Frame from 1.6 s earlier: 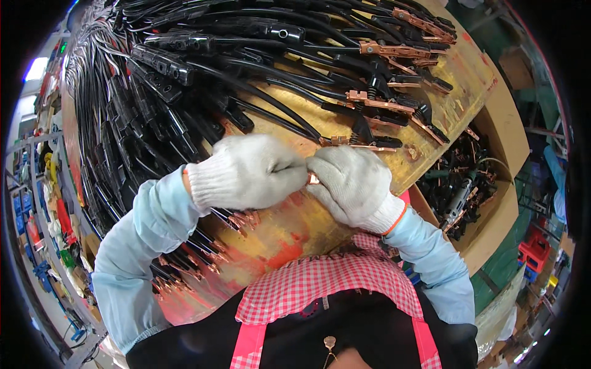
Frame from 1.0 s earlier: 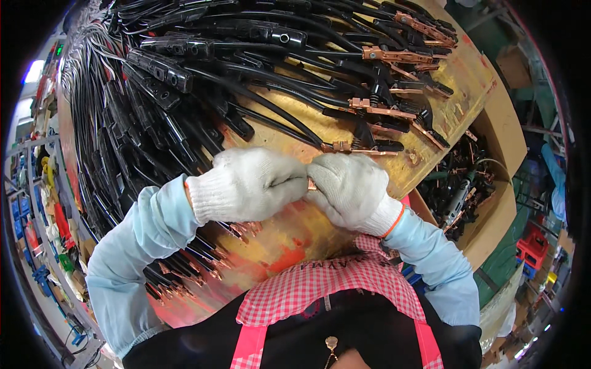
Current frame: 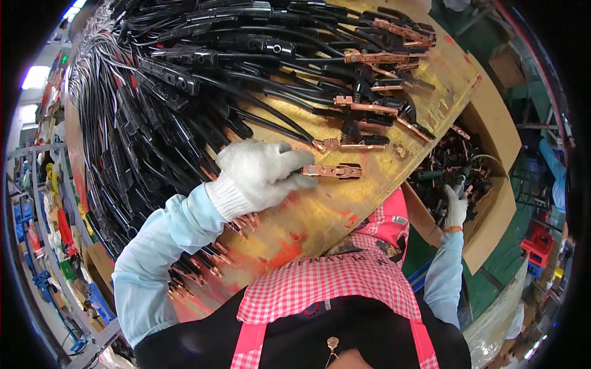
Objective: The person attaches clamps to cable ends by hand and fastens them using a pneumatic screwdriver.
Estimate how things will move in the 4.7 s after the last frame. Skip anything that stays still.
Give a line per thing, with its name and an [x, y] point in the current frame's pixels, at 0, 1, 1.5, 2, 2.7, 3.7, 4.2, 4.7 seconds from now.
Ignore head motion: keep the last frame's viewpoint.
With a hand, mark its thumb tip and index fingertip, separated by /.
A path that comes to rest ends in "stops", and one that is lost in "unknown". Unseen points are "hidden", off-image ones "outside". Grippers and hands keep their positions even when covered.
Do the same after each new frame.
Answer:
silver pneumatic screwdriver: [458, 188] [446, 147] [434, 167] [456, 141] hidden [470, 204] stops
copper clamp with black lever: [334, 171] [336, 159] [337, 163] [341, 159] [354, 135] stops
black cable with copper end: [295, 171] [308, 159] [314, 164] [304, 159] [286, 134] stops
black cable with copper end: hidden hidden hidden hidden hidden [304, 149] [303, 165] [310, 170]
left hand: [305, 186]/[304, 159] [312, 171]/[305, 156] [313, 173]/[311, 156] [310, 167]/[310, 151] [281, 163]/[295, 129] [295, 159]/[284, 143] [297, 173]/[295, 160] [302, 175]/[302, 166]
right hand: [449, 183]/[458, 187] [407, 159]/[402, 121] [392, 167]/[395, 118] [415, 145]/[409, 106] [458, 182]/[470, 177] [415, 161]/[436, 131] [424, 163]/[428, 155] [330, 196]/[336, 172]

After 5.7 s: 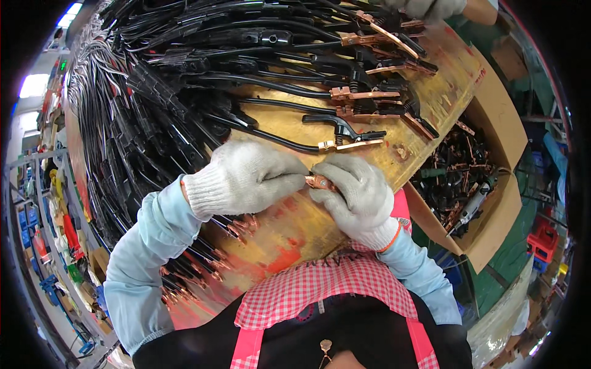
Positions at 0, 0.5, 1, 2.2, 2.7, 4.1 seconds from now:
silver pneumatic screwdriver: [475, 202] [475, 202] [475, 202] [475, 202] [481, 197] [450, 180]
copper clamp with black lever: [325, 184] [320, 185] [314, 180] [314, 185] [336, 185] [334, 168]
left hand: [295, 183]/[297, 174] [293, 186]/[290, 183] [290, 183]/[288, 189] [275, 188]/[273, 179] [302, 201]/[306, 166] [315, 180]/[303, 164]
right hand: [314, 196]/[319, 171] [312, 196]/[314, 170] [306, 191]/[307, 168] [303, 193]/[310, 176] [463, 185]/[484, 178] [406, 162]/[417, 99]

